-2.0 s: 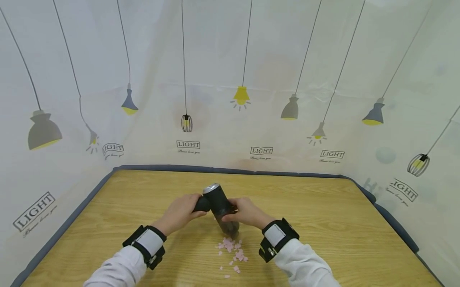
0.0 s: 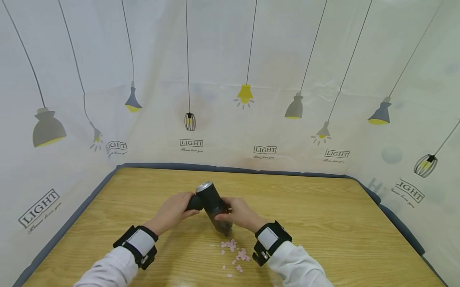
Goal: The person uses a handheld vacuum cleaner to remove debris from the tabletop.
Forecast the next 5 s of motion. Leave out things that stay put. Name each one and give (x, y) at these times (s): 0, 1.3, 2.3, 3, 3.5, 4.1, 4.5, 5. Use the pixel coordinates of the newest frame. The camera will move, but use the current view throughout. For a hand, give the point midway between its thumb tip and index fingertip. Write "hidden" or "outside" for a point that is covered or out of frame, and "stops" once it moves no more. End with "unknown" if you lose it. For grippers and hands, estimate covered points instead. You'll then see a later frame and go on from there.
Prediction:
black handheld vacuum cleaner: (213, 205) (207, 208) (207, 209) (207, 215) (211, 215) (214, 212) (215, 213) (221, 214)
left hand: (199, 201) (193, 205) (192, 206) (192, 211) (197, 212) (199, 208) (202, 209) (206, 211)
right hand: (216, 205) (215, 214) (213, 212) (213, 218) (219, 220) (220, 216) (222, 216) (227, 218)

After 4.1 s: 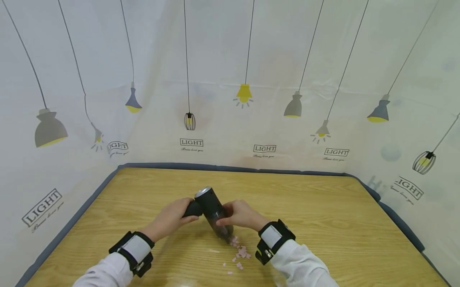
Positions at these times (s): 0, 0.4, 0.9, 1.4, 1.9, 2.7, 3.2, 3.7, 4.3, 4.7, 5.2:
black handheld vacuum cleaner: (213, 210) (215, 211) (220, 213) (223, 214) (224, 217) (220, 218) (218, 219) (219, 222) (219, 221) (213, 219) (209, 222)
left hand: (198, 207) (201, 208) (205, 210) (209, 212) (210, 214) (206, 215) (204, 217) (206, 219) (205, 218) (199, 216) (195, 218)
right hand: (219, 214) (222, 214) (226, 217) (230, 218) (232, 220) (228, 221) (225, 223) (227, 225) (226, 223) (220, 221) (217, 224)

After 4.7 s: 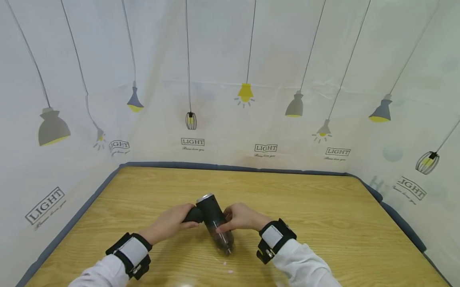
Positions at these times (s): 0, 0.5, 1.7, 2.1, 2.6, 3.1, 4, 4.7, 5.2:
black handheld vacuum cleaner: (213, 218) (210, 221) (218, 222) (220, 213) (220, 208) (220, 200) (223, 199) (213, 197) (204, 196)
left hand: (199, 215) (196, 217) (205, 220) (206, 212) (206, 208) (206, 203) (210, 202) (199, 201) (190, 200)
right hand: (221, 220) (217, 223) (227, 225) (228, 215) (227, 208) (227, 199) (232, 196) (224, 195) (216, 194)

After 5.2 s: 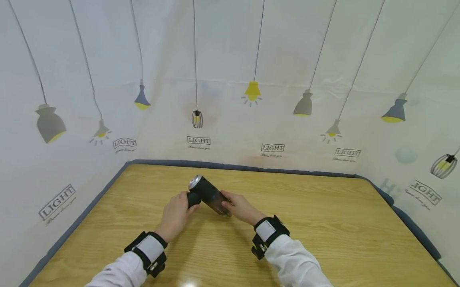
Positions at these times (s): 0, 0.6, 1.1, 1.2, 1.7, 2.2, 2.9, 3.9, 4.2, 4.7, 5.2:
black handheld vacuum cleaner: (210, 195) (203, 195) (205, 195) (206, 195) (213, 196) (222, 196) (234, 202) (235, 200) (222, 186) (181, 189) (163, 202)
left hand: (196, 198) (189, 199) (191, 200) (192, 200) (199, 200) (207, 200) (221, 206) (221, 203) (210, 192) (179, 202) (163, 209)
right hand: (222, 193) (216, 194) (218, 195) (218, 195) (223, 197) (229, 197) (242, 203) (242, 200) (247, 186) (261, 185) (265, 186)

